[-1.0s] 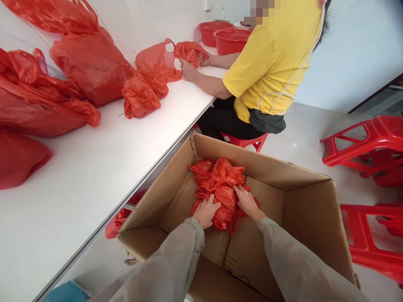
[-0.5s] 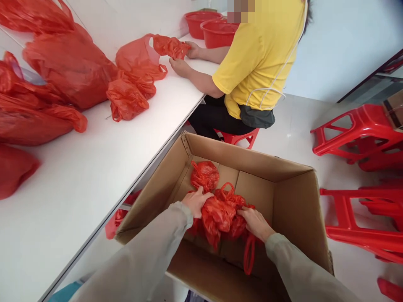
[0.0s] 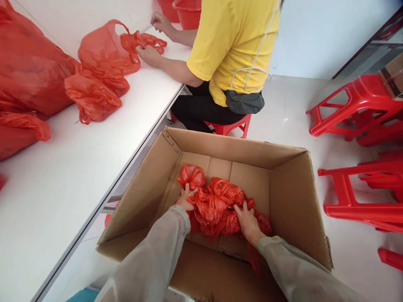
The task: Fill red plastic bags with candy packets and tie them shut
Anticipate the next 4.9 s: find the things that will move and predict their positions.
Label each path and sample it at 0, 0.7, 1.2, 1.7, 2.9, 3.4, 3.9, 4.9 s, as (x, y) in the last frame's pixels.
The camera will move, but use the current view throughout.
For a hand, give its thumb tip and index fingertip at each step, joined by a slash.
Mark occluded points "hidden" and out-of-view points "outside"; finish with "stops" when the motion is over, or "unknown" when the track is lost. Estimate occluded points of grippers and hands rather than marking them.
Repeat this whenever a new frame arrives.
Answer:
bunch of red plastic bags: (217, 207) (206, 224) hidden hidden hidden hidden hidden hidden
left hand: (199, 202)/(198, 194) (187, 220)/(183, 210) unknown
right hand: (245, 225)/(234, 208) (252, 228)/(231, 218) unknown

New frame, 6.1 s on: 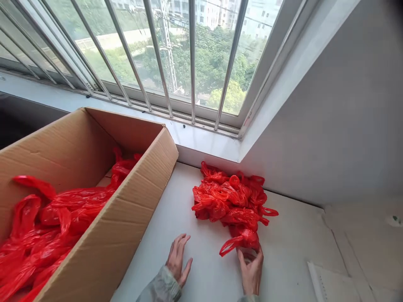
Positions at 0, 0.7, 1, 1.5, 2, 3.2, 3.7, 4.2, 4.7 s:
red plastic bag with candy: (244, 240) (232, 260) (225, 271) (212, 290) (213, 285) (219, 273) (220, 286) (218, 289) outside
left hand: (187, 253)/(190, 236) (189, 269)/(193, 273) (194, 297)/(193, 284) (217, 299)/(214, 280) (209, 280)/(208, 266) unknown

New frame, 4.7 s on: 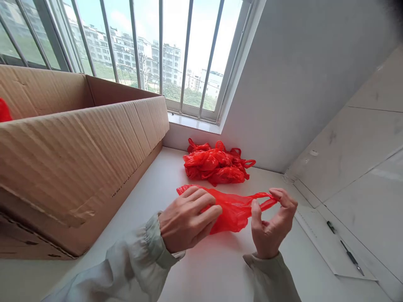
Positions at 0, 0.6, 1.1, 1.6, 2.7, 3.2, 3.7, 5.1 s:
red plastic bag with candy: (224, 211) (214, 211) (219, 206) (215, 213) (213, 224) (213, 223) (214, 222) (212, 225)
left hand: (208, 213)/(216, 215) (201, 206)/(203, 214) (206, 218)/(193, 228) (194, 215)/(177, 219) unknown
right hand: (255, 201)/(266, 192) (230, 204)/(223, 213) (237, 222)/(224, 207) (239, 226)/(223, 206) (237, 244)/(232, 242) (236, 239)/(232, 236) (229, 236)/(229, 236) (219, 215)/(228, 222)

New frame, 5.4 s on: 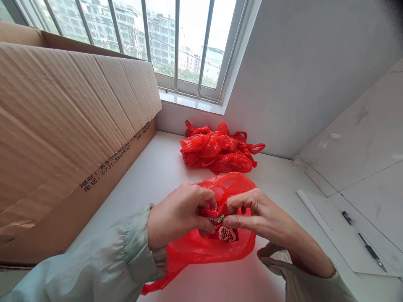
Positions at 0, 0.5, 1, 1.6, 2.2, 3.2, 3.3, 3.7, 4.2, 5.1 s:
red candy packet: (215, 216) (218, 207) (215, 202) (215, 198) (219, 206) (216, 213) (216, 214) (218, 215) (219, 216) (217, 208)
left hand: (212, 230)/(210, 222) (224, 216)/(209, 215) (222, 214)/(207, 212) (218, 202)/(208, 205) (223, 210)/(216, 212) (218, 222)/(215, 209) (212, 222)/(214, 210) (213, 222)/(215, 217) (222, 225)/(215, 217) (202, 205)/(196, 218)
right hand: (225, 222)/(235, 234) (225, 217)/(228, 226) (220, 203)/(228, 216) (221, 199)/(229, 211) (225, 203)/(231, 212) (219, 215)/(228, 226) (219, 217)/(229, 226) (223, 220)/(229, 228) (223, 218)/(231, 228) (223, 213)/(222, 222)

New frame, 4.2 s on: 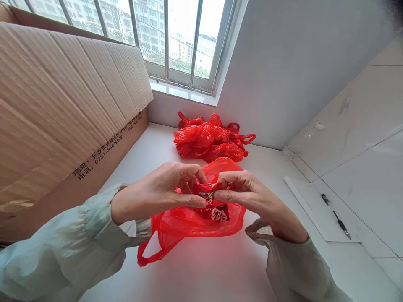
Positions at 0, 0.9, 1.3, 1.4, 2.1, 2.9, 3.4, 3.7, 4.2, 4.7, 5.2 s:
red candy packet with white dots: (201, 203) (201, 203) (201, 203) (201, 203) (196, 199) (207, 190) (210, 190) (215, 182) (212, 187) (209, 191) (208, 185)
left hand: (210, 200)/(204, 195) (193, 188)/(187, 198) (180, 195)/(183, 202) (179, 194)/(183, 202) (178, 212)/(177, 227) (197, 188)/(193, 199) (197, 182)/(196, 199) (198, 181)/(204, 192) (217, 201)/(213, 186) (216, 198)/(213, 202) (216, 192)/(213, 192)
right hand: (211, 195)/(218, 203) (212, 193)/(211, 201) (209, 209)/(205, 219) (211, 212)/(213, 219) (203, 209)/(207, 204) (209, 197)/(206, 193) (214, 198)/(208, 193) (222, 173)/(214, 183) (220, 183)/(213, 172) (219, 187)/(224, 196) (215, 190)/(218, 190)

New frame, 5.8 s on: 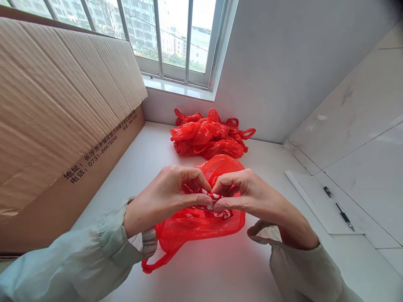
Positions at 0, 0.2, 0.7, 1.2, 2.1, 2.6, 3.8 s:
red candy packet with white dots: (209, 199) (210, 197) (210, 194) (210, 198) (210, 194) (212, 192) (210, 182)
left hand: (218, 200)/(212, 199) (217, 198)/(213, 199) (213, 188)/(208, 196) (215, 182)/(209, 200) (216, 189)/(209, 201) (216, 201)/(211, 198) (203, 187)/(204, 186)
right hand: (211, 209)/(217, 210) (213, 204)/(219, 206) (211, 200)/(218, 203) (214, 202)/(225, 204) (214, 203)/(217, 203) (218, 199)/(219, 199) (219, 191)/(212, 186)

